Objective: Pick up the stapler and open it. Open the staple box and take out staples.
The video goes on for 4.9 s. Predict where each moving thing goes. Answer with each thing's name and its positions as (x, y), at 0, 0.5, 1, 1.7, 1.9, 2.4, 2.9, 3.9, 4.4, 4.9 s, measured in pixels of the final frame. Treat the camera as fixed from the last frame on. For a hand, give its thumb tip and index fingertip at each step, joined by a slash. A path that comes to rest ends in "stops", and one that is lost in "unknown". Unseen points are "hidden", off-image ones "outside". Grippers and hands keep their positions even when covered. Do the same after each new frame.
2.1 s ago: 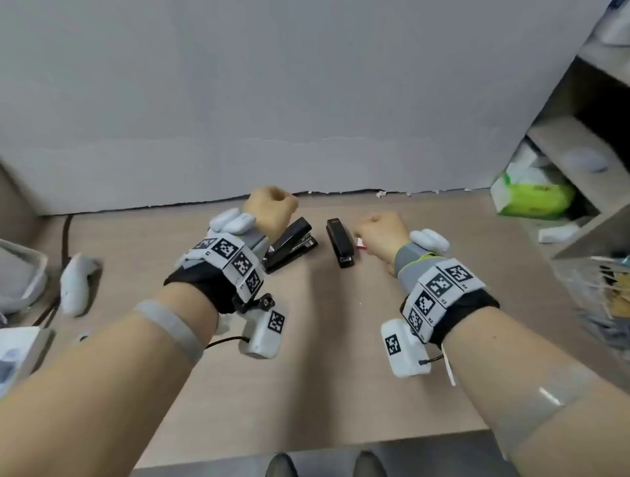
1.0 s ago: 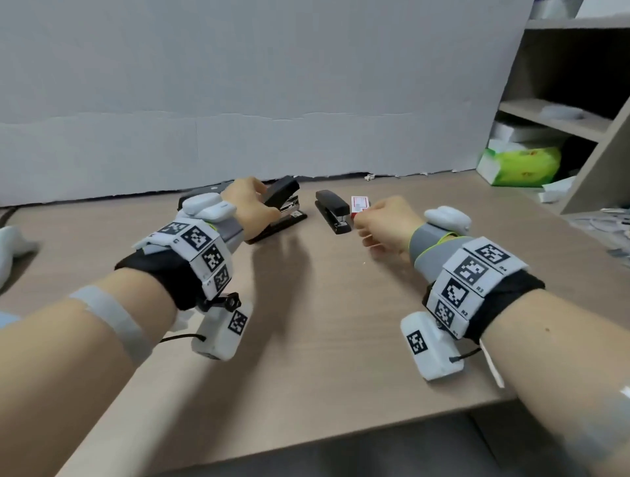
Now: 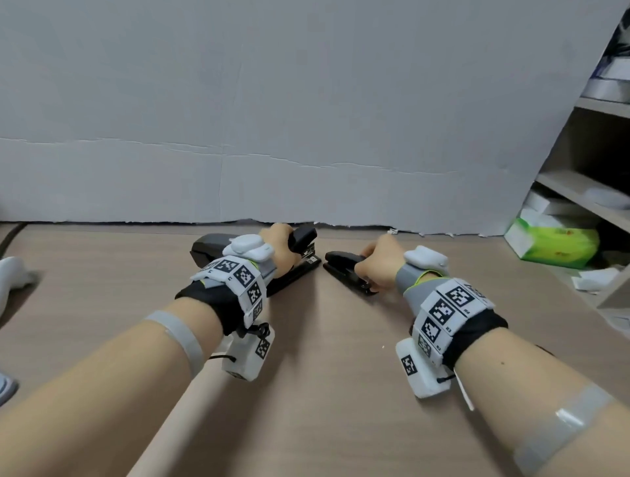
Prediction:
small black stapler: (348, 272) (337, 285) (340, 300) (339, 303) (336, 304) (321, 302) (321, 303) (340, 296) stops
large glossy black stapler: (297, 258) (299, 249) (301, 244) stops
red and white staple box: (385, 265) (385, 265) (385, 265) (385, 265) (385, 265) (385, 265) (385, 265) (375, 229) (354, 224) (351, 234)
left hand: (296, 255)/(294, 246) (311, 236)/(295, 221) (347, 303)/(348, 279) (363, 281)/(360, 271) (343, 270)/(343, 267) (262, 281)/(274, 263) (266, 281)/(266, 269) (364, 235)/(362, 247) (334, 227)/(349, 232) (337, 229)/(341, 221)
right hand: (356, 273)/(358, 271) (361, 288)/(343, 275) (357, 313)/(346, 295) (365, 313)/(358, 300) (365, 314)/(362, 304) (365, 314)/(365, 304) (369, 315)/(367, 307) (358, 239)/(372, 220) (376, 231)/(373, 216) (368, 237)/(355, 223)

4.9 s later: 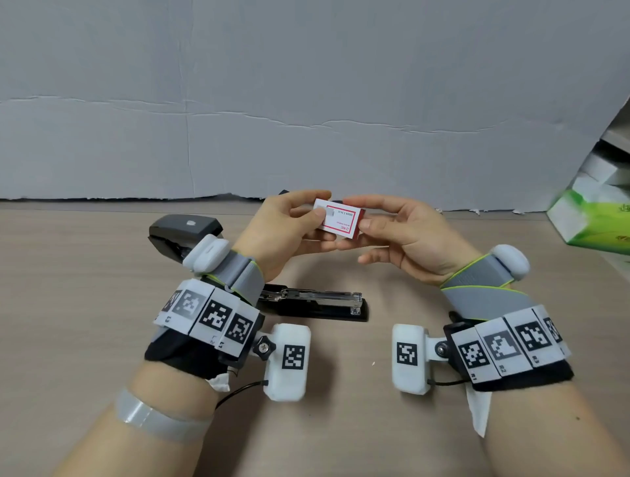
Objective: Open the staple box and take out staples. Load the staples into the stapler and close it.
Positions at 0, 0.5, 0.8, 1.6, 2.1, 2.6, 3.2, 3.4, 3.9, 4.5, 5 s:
red and white staple box: (338, 218) (341, 221) (347, 224) (362, 221) (362, 223) (363, 222) (363, 223) (366, 222) (365, 229) (372, 261) (383, 264)
long strip of staples: hidden hidden hidden hidden hidden hidden hidden hidden (319, 218) (325, 210) (337, 265)
left hand: (320, 211)/(328, 200) (324, 216)/(323, 216) (325, 217)/(324, 221) (304, 224)/(328, 220) (325, 254)/(338, 246) (339, 237)/(332, 240) (327, 238)/(329, 224) (323, 238)/(334, 224) (321, 223)/(328, 223) (317, 223)/(333, 214) (338, 272)/(347, 265)
right hand: (358, 223)/(344, 203) (361, 221)/(353, 212) (366, 213)/(356, 217) (386, 212)/(377, 205) (383, 199)/(382, 186) (372, 221)/(373, 194) (373, 221)/(378, 202) (376, 220)/(380, 203) (377, 228)/(380, 210) (386, 259)/(398, 253) (363, 321)/(363, 300)

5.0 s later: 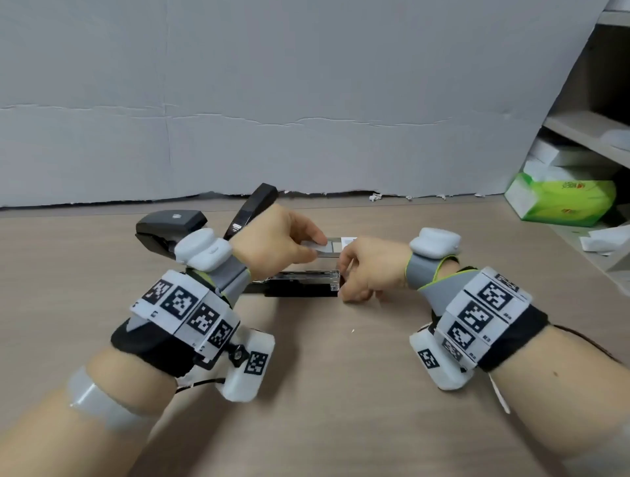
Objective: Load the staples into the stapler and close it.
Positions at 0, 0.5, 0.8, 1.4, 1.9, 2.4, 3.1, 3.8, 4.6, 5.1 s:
small black stapler: (297, 285) (312, 288) (315, 291) (317, 291) (319, 292) (321, 293) (328, 293) (309, 291) (339, 275) (339, 275)
long strip of staples: (314, 246) (320, 266) (322, 270) (321, 271) (321, 271) (324, 272) (327, 274) (314, 279) (322, 277) (322, 277)
left hand: (315, 252)/(323, 246) (327, 273)/(327, 263) (329, 276)/(331, 266) (326, 277)/(325, 265) (326, 277)/(325, 265) (328, 275)/(328, 264) (332, 281)/(340, 265) (326, 273)/(324, 273) (335, 238)/(323, 237) unknown
right hand: (341, 295)/(341, 278) (339, 297)/(336, 275) (337, 298)/(335, 275) (337, 298)/(340, 275) (337, 297)/(340, 275) (337, 299)/(337, 277) (338, 299)/(333, 275) (338, 300)/(340, 276) (365, 252)/(361, 229) (367, 253)/(363, 245)

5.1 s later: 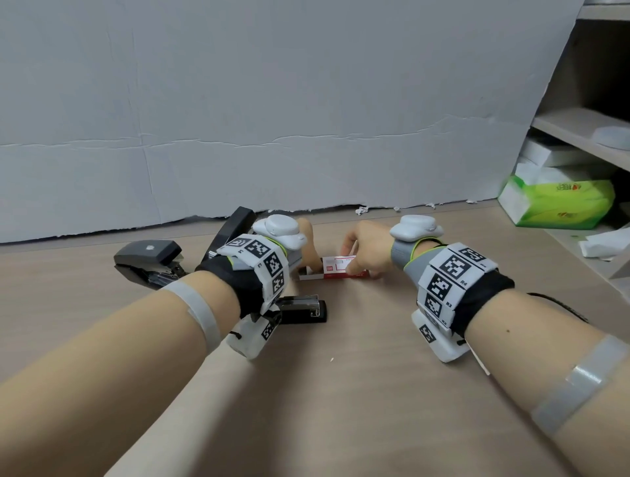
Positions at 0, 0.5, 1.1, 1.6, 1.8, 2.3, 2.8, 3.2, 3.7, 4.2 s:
small black stapler: (300, 310) (300, 310) (300, 310) (243, 334) (253, 337) (258, 334) (259, 325) (259, 324) (241, 343) (238, 352)
short strip of staples: hidden hidden (296, 239) hidden hidden hidden hidden hidden (274, 286) (274, 286)
right hand: (351, 272)/(348, 263) (350, 272)/(346, 263) (344, 257)/(341, 240) (310, 327)/(311, 303) (307, 326)/(304, 298) (304, 327)/(306, 301) (306, 326)/(307, 302) (306, 327)/(307, 301) (315, 329)/(310, 305) (315, 330)/(310, 304)

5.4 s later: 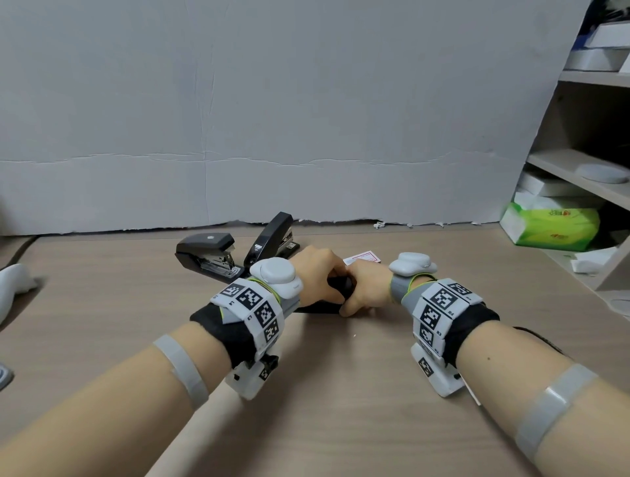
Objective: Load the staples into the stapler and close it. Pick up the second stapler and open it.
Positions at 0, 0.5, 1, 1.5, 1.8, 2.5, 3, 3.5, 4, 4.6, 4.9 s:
small black stapler: (330, 299) (321, 298) (397, 262) (417, 262) stops
large glossy black stapler: (273, 240) (273, 240) (273, 240) (286, 234) (283, 233) (300, 305) (297, 320) (301, 318) (302, 321) stops
left hand: (343, 298)/(346, 277) (306, 307)/(311, 291) (299, 218)/(289, 196) (276, 248)/(272, 238) (279, 241)/(269, 231) (311, 311)/(319, 286) (307, 281)/(303, 278) (263, 308)/(267, 314) (262, 312)/(260, 312) (262, 306)/(257, 302) (306, 305)/(327, 285)
right hand: (340, 316)/(336, 294) (328, 314)/(332, 298) (386, 278)/(406, 265) (415, 263)/(432, 261) (411, 266)/(428, 262) (329, 330)/(335, 308) (344, 341)/(344, 318) (358, 341)/(366, 336) (319, 285)/(321, 287) (336, 309)/(338, 300) (350, 323)/(351, 316)

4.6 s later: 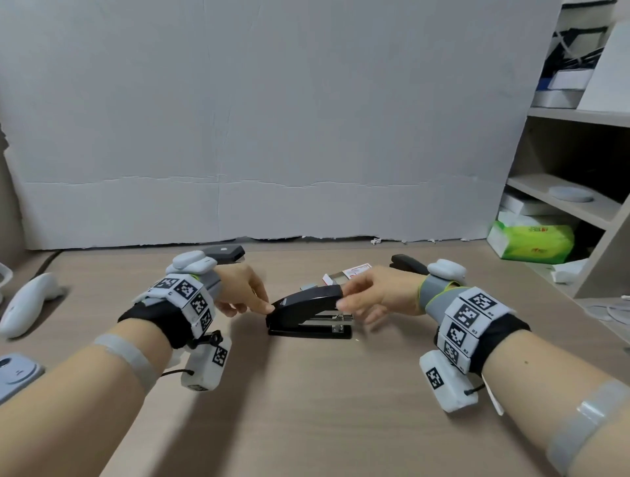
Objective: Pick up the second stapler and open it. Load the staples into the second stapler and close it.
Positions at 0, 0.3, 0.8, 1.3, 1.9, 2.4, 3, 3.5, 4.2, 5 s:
large glossy black stapler: (309, 312) (310, 313) (304, 309) (283, 290) (275, 285) stops
red and white staple box: (348, 273) (348, 273) (348, 273) (338, 278) (332, 282) (349, 270) hidden hidden hidden hidden
short strip of staples: hidden hidden hidden hidden hidden hidden (322, 266) (314, 284) (328, 269) (326, 265)
left hand: (271, 309)/(265, 306) (311, 304)/(329, 289) (311, 314)/(308, 302) (289, 299)/(284, 287) (296, 289)/(294, 284) stops
right hand: (337, 309)/(339, 304) (350, 323)/(351, 318) (365, 316)/(367, 315) (350, 270)/(350, 276) (325, 283)/(342, 278) (338, 259)/(338, 258) (325, 266)/(322, 266) (319, 285)/(317, 282) (331, 266)/(328, 268) (323, 255)/(327, 265)

